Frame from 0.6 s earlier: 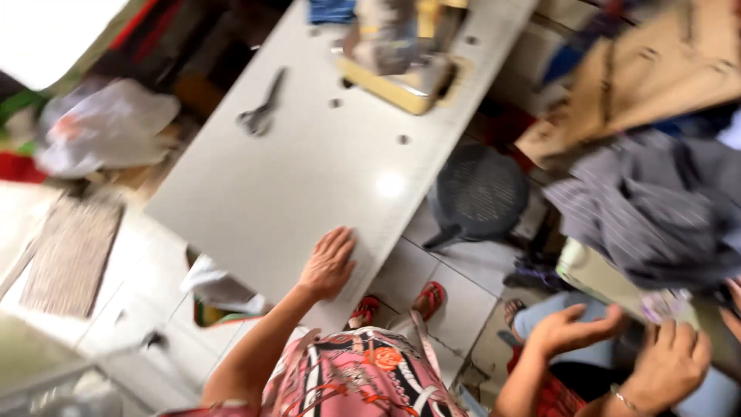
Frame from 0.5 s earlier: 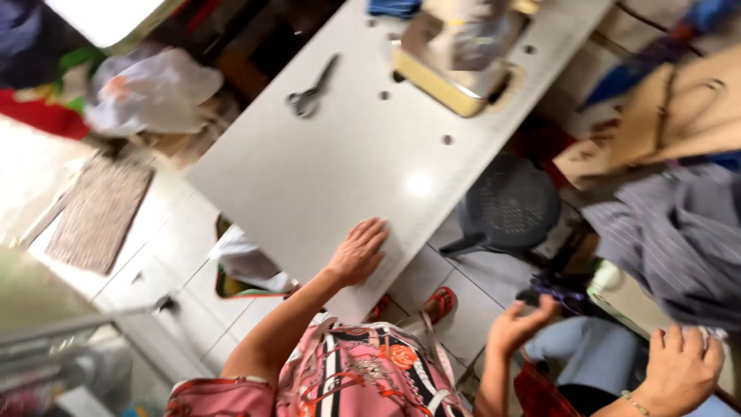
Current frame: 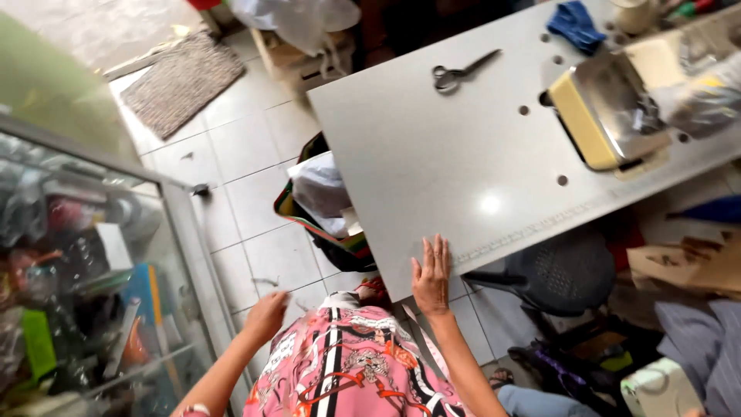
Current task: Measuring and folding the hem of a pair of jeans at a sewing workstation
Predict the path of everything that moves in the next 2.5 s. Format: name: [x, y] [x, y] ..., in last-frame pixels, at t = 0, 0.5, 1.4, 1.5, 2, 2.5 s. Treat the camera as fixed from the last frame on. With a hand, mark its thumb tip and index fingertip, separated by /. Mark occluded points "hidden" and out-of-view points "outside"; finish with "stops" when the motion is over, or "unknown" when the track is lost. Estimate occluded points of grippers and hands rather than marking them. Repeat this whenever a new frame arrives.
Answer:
left hand: [288, 305]/[292, 296] [235, 385]/[237, 389] [176, 270]/[179, 275] [175, 262]/[177, 267] [171, 166]/[173, 171] [245, 75]/[250, 71]
right hand: [416, 258]/[427, 238] [415, 238]/[429, 229] [393, 207]/[407, 205] [394, 206]/[405, 203] [392, 221]/[411, 219] [232, 314]/[241, 312]

